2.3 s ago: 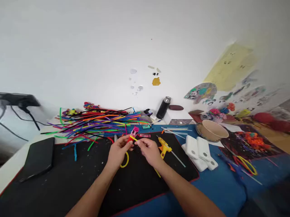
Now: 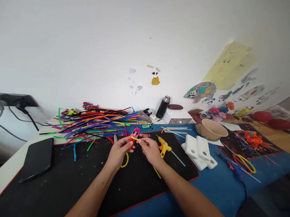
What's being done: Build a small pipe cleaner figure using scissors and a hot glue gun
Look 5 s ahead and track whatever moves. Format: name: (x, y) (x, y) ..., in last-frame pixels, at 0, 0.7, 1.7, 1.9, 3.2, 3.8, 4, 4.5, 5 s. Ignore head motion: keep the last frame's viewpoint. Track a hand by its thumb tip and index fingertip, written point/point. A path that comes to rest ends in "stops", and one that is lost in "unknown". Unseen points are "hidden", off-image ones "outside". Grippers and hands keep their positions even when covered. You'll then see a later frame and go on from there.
left hand: (134, 141)/(134, 138) (134, 141)/(134, 138) (133, 144)/(134, 139) (133, 143)/(133, 139) (134, 144)/(135, 139) (135, 144)/(138, 140) (137, 145)/(137, 144) (136, 143)/(135, 147) (137, 144)/(135, 148)
right hand: (138, 139)/(136, 144) (138, 140)/(136, 144) (138, 140)/(137, 146) (138, 139)/(137, 146) (138, 140)/(138, 147) (138, 141)/(140, 148) (138, 141)/(140, 148) (136, 143)/(139, 150) (136, 142)/(138, 149)

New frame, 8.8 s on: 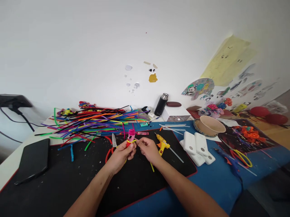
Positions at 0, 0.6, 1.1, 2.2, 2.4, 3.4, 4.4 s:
pink and red pipe cleaner figure: (130, 137) (132, 138) (132, 137) (137, 139) (136, 140) (129, 137) (129, 137)
yellow pipe cleaner: (152, 166) (152, 166) (152, 166) (154, 167) (154, 167) (134, 144) (148, 162)
left hand: (135, 143)/(134, 148) (134, 142)/(131, 147) (134, 140)/(130, 146) (137, 142)/(136, 151) (137, 142)/(136, 151) (129, 137)/(126, 150) (130, 137)/(128, 148)
right hand: (136, 140)/(138, 146) (135, 141)/(137, 147) (135, 142)/(137, 148) (135, 143)/(137, 143) (135, 143)/(136, 143) (132, 149)/(131, 152) (133, 147)/(132, 143)

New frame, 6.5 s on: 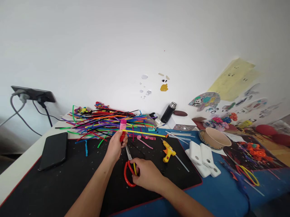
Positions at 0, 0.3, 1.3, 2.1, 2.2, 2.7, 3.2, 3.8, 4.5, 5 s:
pink and red pipe cleaner figure: (123, 129) (123, 129) (124, 131) (125, 132) (125, 132) (130, 132) (120, 129) (127, 131) (133, 132) (133, 132)
yellow pipe cleaner: (145, 133) (144, 134) (144, 133) (145, 130) (146, 133) (152, 138) (141, 130) (144, 136) (149, 138) (148, 138)
scissors with red and yellow handles: (130, 161) (135, 173) (139, 163) (138, 151) (138, 152) (139, 154) (139, 157) (135, 156) (138, 152) (138, 151)
left hand: (124, 129)/(126, 136) (124, 130)/(125, 138) (124, 131)/(125, 138) (125, 131)/(128, 137) (126, 132)/(129, 137) (130, 132)/(132, 142) (120, 131)/(123, 138) (128, 133)/(128, 139) (133, 135)/(133, 140) (134, 134)/(133, 141)
right hand: (135, 178)/(129, 163) (139, 183)/(134, 169) (142, 177)/(137, 169) (140, 162)/(136, 155) (140, 162)/(135, 156) (143, 154)/(135, 157) (146, 158)/(130, 158) (133, 157)/(126, 158) (136, 150)/(131, 158) (135, 149)/(132, 158)

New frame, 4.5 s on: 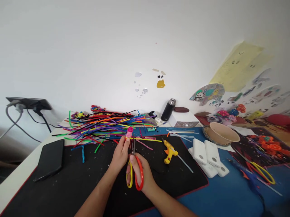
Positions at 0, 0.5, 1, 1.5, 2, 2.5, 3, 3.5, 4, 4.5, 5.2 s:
pink and red pipe cleaner figure: (129, 134) (129, 135) (131, 135) (131, 137) (132, 137) (122, 134) (119, 134) (129, 139) (135, 142) (137, 143) (137, 144)
scissors with red and yellow handles: (134, 156) (134, 155) (134, 156) (135, 157) (135, 157) (135, 157) (132, 173) (133, 175) stops
left hand: (129, 137)/(130, 143) (130, 137)/(130, 144) (131, 138)/(131, 146) (132, 140)/(131, 147) (132, 140)/(131, 148) (123, 134)/(126, 139) (120, 134)/(124, 138) (129, 138)/(133, 145) (136, 141)/(138, 148) (137, 142)/(139, 150) (138, 143)/(139, 151)
right hand: (131, 155)/(128, 162) (131, 153)/(129, 163) (131, 154)/(130, 163) (130, 154)/(130, 164) (129, 154)/(131, 163) (129, 158)/(131, 164) (134, 184)/(133, 172) (139, 165)/(136, 168) (168, 159)/(168, 159) (166, 156)/(167, 154) (167, 162)/(170, 160)

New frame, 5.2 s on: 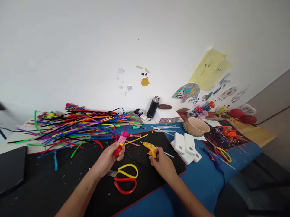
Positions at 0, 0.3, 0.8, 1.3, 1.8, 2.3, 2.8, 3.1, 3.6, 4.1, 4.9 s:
pink and red pipe cleaner figure: (121, 143) (121, 143) (127, 147) (125, 146) (126, 148) (125, 147) (117, 142) (115, 142) (109, 137) (111, 137) (114, 137)
yellow hot glue gun: (151, 149) (151, 149) (147, 140) (133, 134) (135, 138) (136, 136) (138, 135) (139, 133) (138, 141) (135, 144) (134, 146)
left hand: (121, 141)/(123, 150) (121, 141)/(124, 150) (127, 146)/(134, 151) (124, 145)/(129, 151) (126, 147)/(129, 155) (125, 146)/(129, 153) (117, 142)/(122, 149) (115, 141)/(119, 149) (109, 137)/(114, 143) (111, 136)/(118, 141) (113, 138)/(119, 142)
right hand: (152, 157)/(155, 154) (151, 159)/(154, 154) (149, 148)/(152, 148) (132, 145)/(137, 143) (130, 152)/(131, 150) (132, 148)/(130, 148) (133, 147)/(132, 145) (136, 145)/(135, 146) (134, 144)/(127, 149) (130, 145)/(125, 154) (128, 149)/(124, 158)

